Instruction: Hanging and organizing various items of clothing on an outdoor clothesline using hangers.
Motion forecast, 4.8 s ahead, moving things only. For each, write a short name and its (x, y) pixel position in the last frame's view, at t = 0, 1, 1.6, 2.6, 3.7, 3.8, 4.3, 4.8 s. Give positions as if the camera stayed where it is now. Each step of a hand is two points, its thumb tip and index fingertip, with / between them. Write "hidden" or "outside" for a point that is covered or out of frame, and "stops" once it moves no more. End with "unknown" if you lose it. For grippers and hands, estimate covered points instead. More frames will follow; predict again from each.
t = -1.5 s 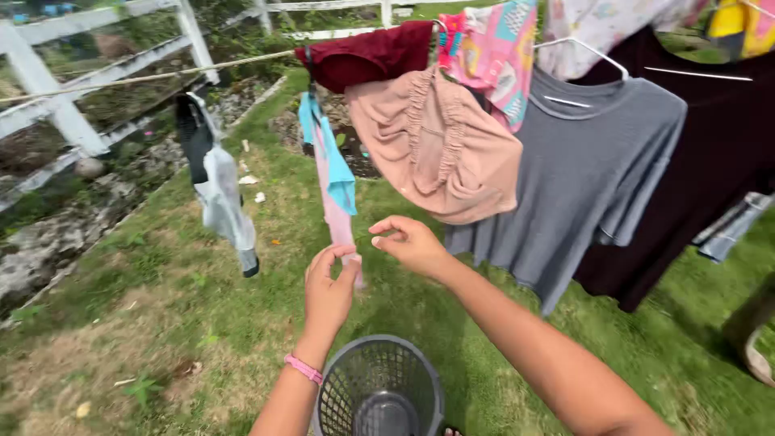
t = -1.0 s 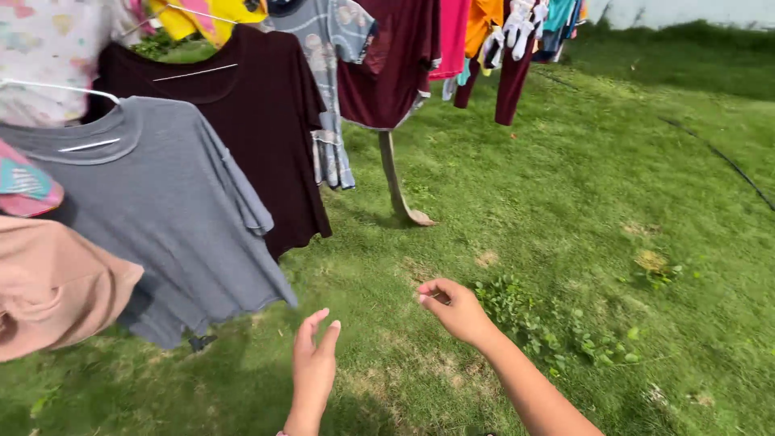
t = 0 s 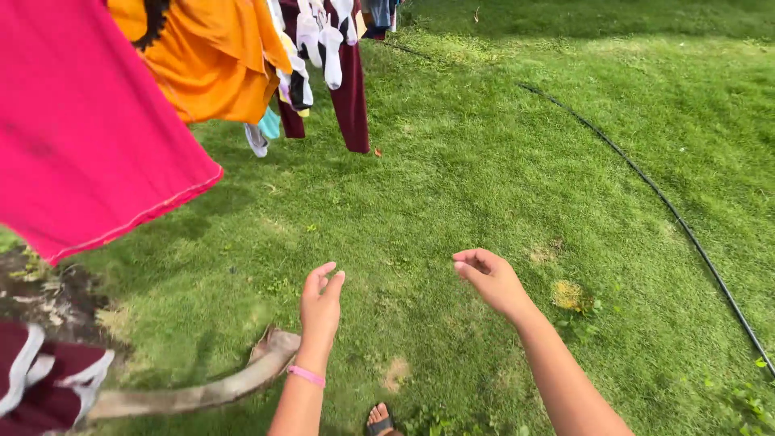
left hand: (340, 275)/(334, 266) (407, 14)/(394, 11) outside outside outside outside outside outside
right hand: (456, 273)/(454, 266) (450, 9)/(450, 4) outside outside outside outside outside outside

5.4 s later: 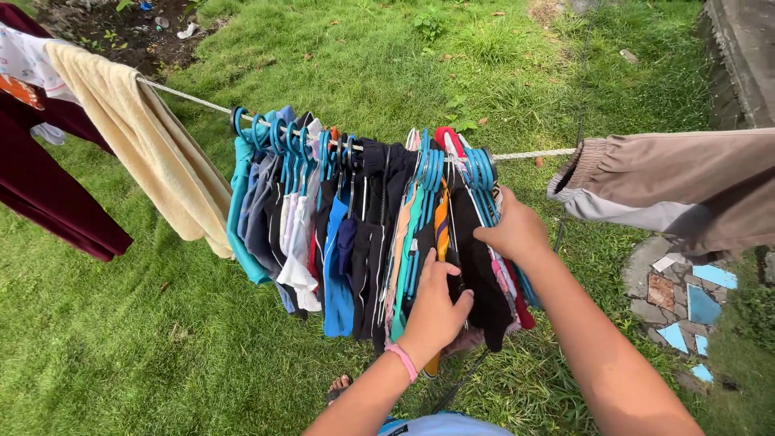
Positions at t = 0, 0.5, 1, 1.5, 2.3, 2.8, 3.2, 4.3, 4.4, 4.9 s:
gray garment with gold patterned trim on black hanger: (513, 266) (512, 277) (502, 259) (500, 279) (546, 305) outside outside outside outside hidden
light pink overalls on blue hanger: hidden hidden (492, 255) hidden hidden outside outside outside outside outside
red T-shirt on blue hanger: (516, 300) (502, 301) (482, 297) (484, 298) (516, 276) (548, 401) outside outside outside outside
pink printed shorts on hangers: (499, 291) (490, 298) (471, 292) (469, 294) (496, 305) outside outside outside outside hidden
left hand: (469, 294)/(454, 273) (455, 300)/(454, 275) (460, 286)/(450, 259) (451, 236)/(450, 233) (458, 243)/(457, 233) (403, 341)/(403, 321) outside outside unknown
right hand: (478, 237)/(505, 186) (472, 237)/(500, 190) (462, 206)/(514, 172) (455, 227)/(483, 214) (510, 261)/(509, 253) (537, 381)/(535, 365) outside/(348, 421) outside outside unknown

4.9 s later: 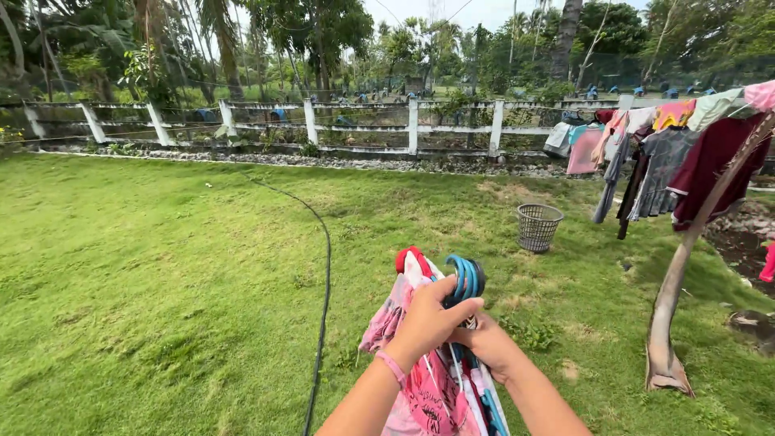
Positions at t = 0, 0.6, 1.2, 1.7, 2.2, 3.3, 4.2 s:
gray garment with gold patterned trim on black hanger: (487, 381) (430, 254) (396, 174) (406, 161) (400, 140) (413, 78) (411, 68)
light pink overalls on blue hanger: (503, 373) (410, 239) (391, 178) (383, 145) (386, 133) (417, 79) (428, 68)
red T-shirt on blue hanger: (448, 351) (422, 261) (385, 181) (382, 149) (387, 136) (412, 82) (422, 70)
pink printed shorts on hangers: (424, 381) (388, 275) (374, 196) (369, 165) (379, 147) (410, 96) (423, 83)
left hand: (479, 303)/(470, 296) (392, 196)/(394, 194) (378, 154)/(378, 154) (372, 125)/(372, 123) (376, 118)/(376, 116) (409, 66)/(408, 64) (422, 54)/(422, 53)
right hand: (446, 332)/(446, 310) (404, 219)/(401, 222) (400, 178)/(404, 183) (403, 149)/(405, 151) (396, 132)/(397, 134) (426, 76)/(429, 76) (427, 54)/(429, 50)

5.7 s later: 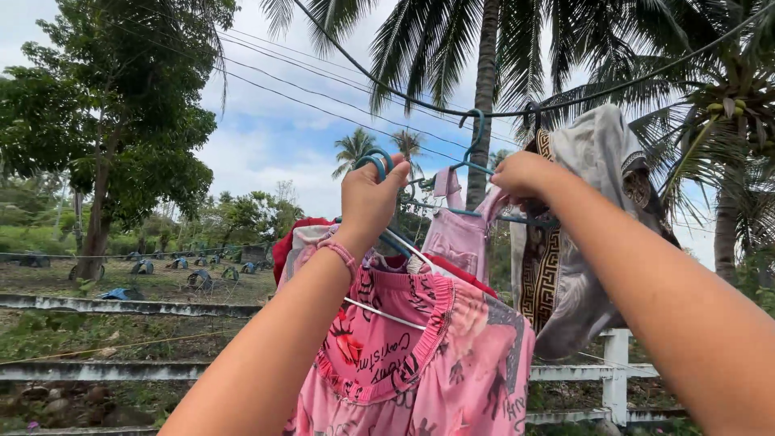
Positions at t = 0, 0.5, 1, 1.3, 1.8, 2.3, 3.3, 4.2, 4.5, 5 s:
gray garment with gold patterned trim on black hanger: (584, 248) (584, 248) (584, 248) (584, 248) (584, 248) (584, 248) outside outside outside outside
light pink overalls on blue hanger: (458, 240) (443, 370) hidden hidden hidden hidden hidden hidden hidden hidden
red T-shirt on blue hanger: (454, 274) (481, 413) outside outside outside outside outside stops
pink printed shorts on hangers: (406, 357) outside outside outside outside outside outside hidden hidden hidden
black cable clothesline: (484, 115) (499, 330) (496, 422) (489, 387) (493, 399) (481, 409) (461, 429) (480, 373) (596, 345) outside
left hand: (403, 165)/(402, 160) (425, 301)/(423, 294) (445, 401)/(440, 379) (453, 370)/(447, 351) (460, 383)/(450, 364) (459, 409)/(449, 374) (441, 396)/(408, 361) (591, 394)/(554, 363) (705, 357)/(661, 295) (724, 361)/(708, 368)
right hand: (493, 181)/(500, 189) (493, 421)/(496, 416) outside outside outside outside outside outside outside outside

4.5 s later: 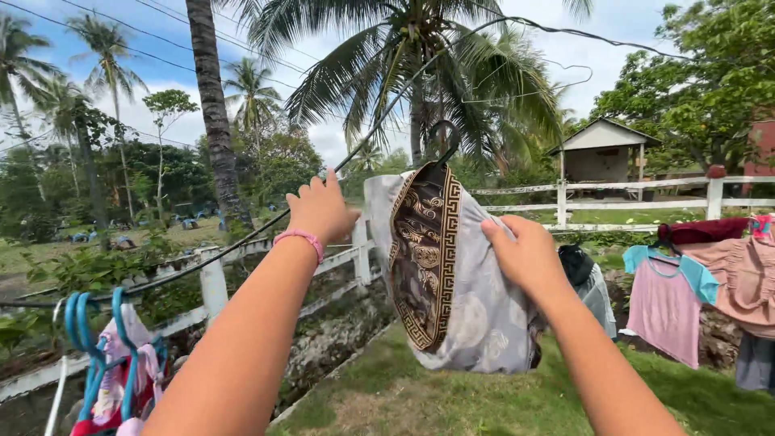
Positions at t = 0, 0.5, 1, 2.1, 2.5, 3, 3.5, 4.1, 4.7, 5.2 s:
gray garment with gold patterned trim on black hanger: (454, 266) (545, 138) (527, 150) hidden hidden hidden (521, 117) stops
light pink overalls on blue hanger: hidden hidden hidden outside outside (223, 233) (425, 190) (523, 121) (478, 122) (436, 102)
red T-shirt on blue hanger: (103, 418) (103, 418) (103, 418) (103, 418) outside (277, 355) (408, 255) (443, 176) (378, 175) (382, 158)
pink printed shorts on hangers: hidden hidden hidden outside outside outside (176, 315) stops
black cable clothesline: (260, 233) (406, 201) (425, 211) (136, 302) (136, 302) (136, 302) (136, 302) (361, 124) (325, 108) (316, 112)
left hand: (360, 216)/(328, 172) (369, 215)/(363, 224) (372, 231)/(363, 237) (65, 402)/outside (123, 376)/(100, 390) (158, 292)/(83, 285) (375, 158)/(380, 169) (429, 44)/(419, 71) (384, 91)/(342, 90) (378, 85)/(362, 90)
right hand: (486, 228)/(493, 230) (561, 97)/(565, 101) (528, 107)/(534, 101) (94, 404)/(116, 427) (143, 385)/(139, 386) (269, 234)/(241, 217) (461, 190)/(429, 187) (596, 52)/(583, 63) outside (480, 4)/(476, 11)

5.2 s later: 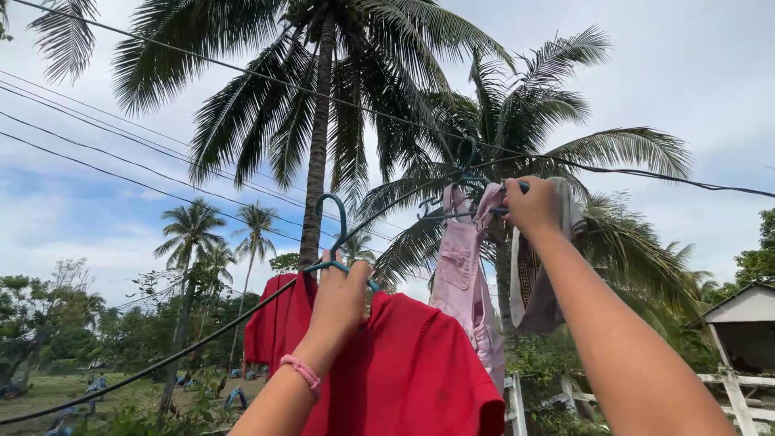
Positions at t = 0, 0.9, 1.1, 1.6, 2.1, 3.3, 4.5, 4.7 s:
light pink overalls on blue hanger: (466, 285) (512, 372) (541, 391) (463, 347) (491, 385) outside stops
red T-shirt on blue hanger: (375, 363) outside outside outside outside outside (370, 336) (400, 345)
black cable clothesline: (254, 309) (263, 394) (267, 394) (266, 417) (248, 429) outside outside outside
left hand: (372, 268)/(362, 272) (355, 351)/(326, 343) (358, 352)/(332, 349) (356, 387)/(333, 373) (336, 418)/(324, 371) (279, 346)/(280, 363) (291, 229)/(274, 245) (354, 268)/(334, 262)
right hand: (508, 179)/(508, 186) (553, 191)/(554, 203) (551, 208)/(552, 218) (516, 187)/(514, 195) (548, 231)/(556, 230) (481, 279)/(494, 293) (450, 187)/(468, 206) (502, 222)/(536, 202)

